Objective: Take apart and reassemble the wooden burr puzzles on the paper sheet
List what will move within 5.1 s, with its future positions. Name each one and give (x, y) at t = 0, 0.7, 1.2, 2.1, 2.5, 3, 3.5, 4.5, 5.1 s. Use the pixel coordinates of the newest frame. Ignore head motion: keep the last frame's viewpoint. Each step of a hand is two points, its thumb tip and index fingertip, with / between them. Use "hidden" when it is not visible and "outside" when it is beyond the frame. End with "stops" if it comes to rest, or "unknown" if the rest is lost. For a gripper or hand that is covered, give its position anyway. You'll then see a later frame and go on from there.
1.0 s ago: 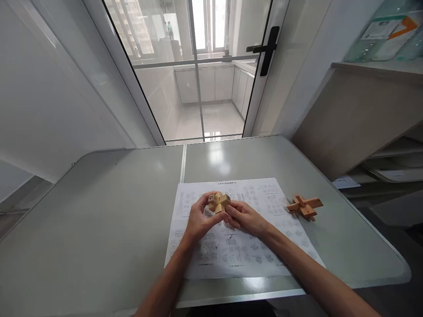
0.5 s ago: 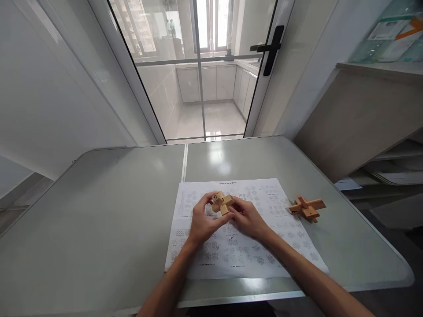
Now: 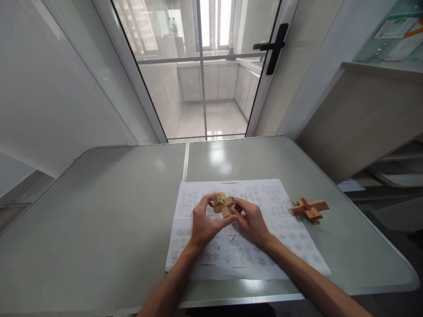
left hand: (235, 215)/(221, 195) (231, 207)/(224, 196) (231, 214)/(230, 197) (233, 213)/(230, 198) (235, 222)/(235, 201) (228, 212)/(236, 203) (232, 217)/(234, 202) (233, 222)/(238, 208) (229, 217)/(237, 202)
right hand: (229, 208)/(228, 211) (226, 207)/(226, 215) (229, 209)/(231, 224) (229, 210)/(235, 222) (232, 215)/(237, 222) (231, 208)/(237, 228) (234, 205)/(237, 223) stops

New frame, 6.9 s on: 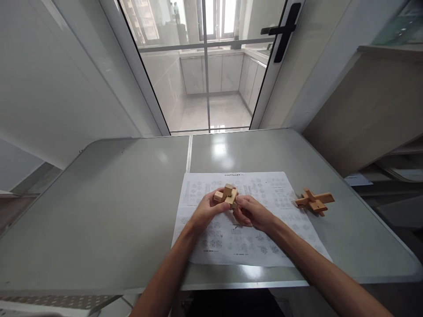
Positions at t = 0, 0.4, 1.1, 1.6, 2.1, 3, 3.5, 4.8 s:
left hand: (229, 205)/(236, 192) (228, 197)/(226, 183) (231, 201)/(228, 183) (231, 200)/(229, 184) (232, 200)/(230, 182) (234, 201)/(229, 183) (235, 201)/(231, 183) (236, 203)/(234, 186)
right hand: (234, 196)/(245, 219) (231, 197)/(233, 199) (227, 202)/(235, 208) (227, 203)/(237, 210) (228, 202)/(237, 210) (228, 200)/(226, 199) (228, 200)/(229, 203) (232, 200)/(237, 207)

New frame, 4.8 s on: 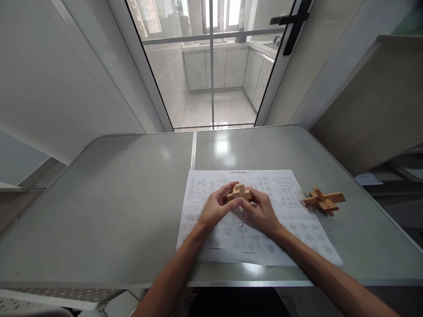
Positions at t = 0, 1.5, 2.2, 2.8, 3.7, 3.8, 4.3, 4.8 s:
light wooden burr puzzle: (239, 194) (239, 196) (236, 204) (235, 224) (235, 260) (234, 260) (240, 271) (243, 275)
left hand: (243, 200)/(240, 183) (241, 198)/(240, 189) (242, 209)/(237, 207) (242, 233)/(239, 225) (245, 287)/(223, 269) (246, 287)/(223, 269) (261, 313)/(247, 258) (260, 308)/(250, 276)
right hand: (238, 197)/(243, 204) (236, 200)/(247, 208) (234, 209)/(237, 213) (233, 236)/(249, 243) (233, 286)/(261, 274) (233, 287)/(261, 273) (245, 276)/(258, 285) (245, 286)/(270, 291)

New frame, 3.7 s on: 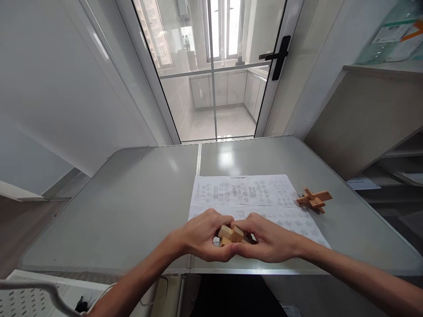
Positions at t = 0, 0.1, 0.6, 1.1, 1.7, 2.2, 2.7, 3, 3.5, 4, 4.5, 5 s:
light wooden burr puzzle: (231, 235) (230, 235) (235, 244) (235, 243) (251, 236) (244, 233) (219, 220) (219, 219) (214, 217) (200, 213) (195, 218) (196, 223)
light notched wooden piece: hidden hidden hidden hidden (198, 205) (200, 199) (203, 198) stops
left hand: (238, 253)/(222, 242) (239, 253)/(222, 242) (249, 269)/(241, 237) (247, 261)/(242, 246) (209, 210)/(200, 197) (208, 206)/(199, 184) (221, 227)/(221, 244) (215, 225)/(213, 244) (215, 224)/(209, 246) (205, 220)/(204, 242) (202, 224)/(201, 248) (207, 228)/(203, 258)
right hand: (229, 253)/(251, 245) (229, 253)/(251, 245) (237, 244)/(248, 252) (236, 248)/(255, 252) (250, 230)/(266, 243) (243, 226)/(256, 240) (221, 219)/(226, 230) (218, 227)/(219, 230) (217, 226)/(217, 215) (208, 219)/(206, 207) (211, 218)/(203, 213) (214, 221)/(202, 214)

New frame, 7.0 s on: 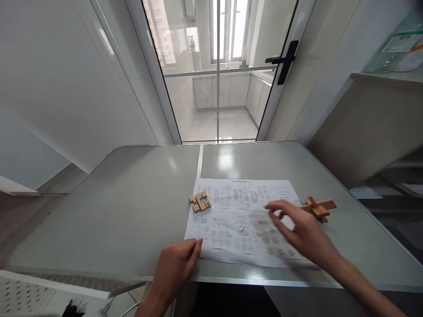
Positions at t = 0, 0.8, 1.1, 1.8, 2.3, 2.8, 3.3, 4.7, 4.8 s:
brown wooden cross puzzle: (318, 209) (281, 209) (241, 234) (240, 237) (241, 239) (241, 248) (239, 246) (243, 254) (244, 253)
brown notched wooden slat: hidden hidden hidden hidden hidden (243, 227) (255, 216) (261, 221) (261, 221)
left hand: (200, 241)/(192, 261) (235, 247)/(231, 243) (250, 272)/(240, 210) (253, 272)/(243, 224) (251, 273)/(242, 224) (251, 275)/(240, 223) (249, 272)/(239, 222) (254, 280)/(244, 225) (255, 279)/(243, 223)
right hand: (271, 216)/(265, 211) (292, 205)/(288, 198) (250, 225)/(246, 221) (249, 229)/(248, 228) (249, 230)/(249, 230) (254, 226)/(252, 228) (265, 217)/(264, 220) (256, 235)/(253, 236) (255, 232)/(253, 233)

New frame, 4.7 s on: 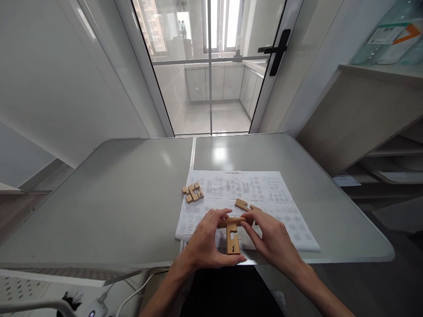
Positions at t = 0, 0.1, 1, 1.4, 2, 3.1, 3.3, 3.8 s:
brown wooden cross puzzle: (233, 240) (233, 238) (236, 235) (232, 232) (222, 228) (231, 218) (232, 211) (234, 209)
brown slotted wooden slat: (233, 221) (232, 219) hidden hidden hidden hidden (234, 193) (258, 198)
left hand: (242, 262)/(233, 213) (243, 260)/(233, 211) (222, 230)/(242, 209) (218, 227)/(239, 206) (211, 224)/(232, 204) (227, 217)/(241, 199) (235, 211)/(248, 199) (240, 212)/(235, 225)
right hand: (244, 221)/(242, 223) (244, 219)/(242, 220) (243, 210)/(240, 212) (239, 206)/(236, 208) (228, 204)/(227, 206) (237, 200)/(238, 203) (242, 195)/(245, 198) (268, 193)/(269, 198)

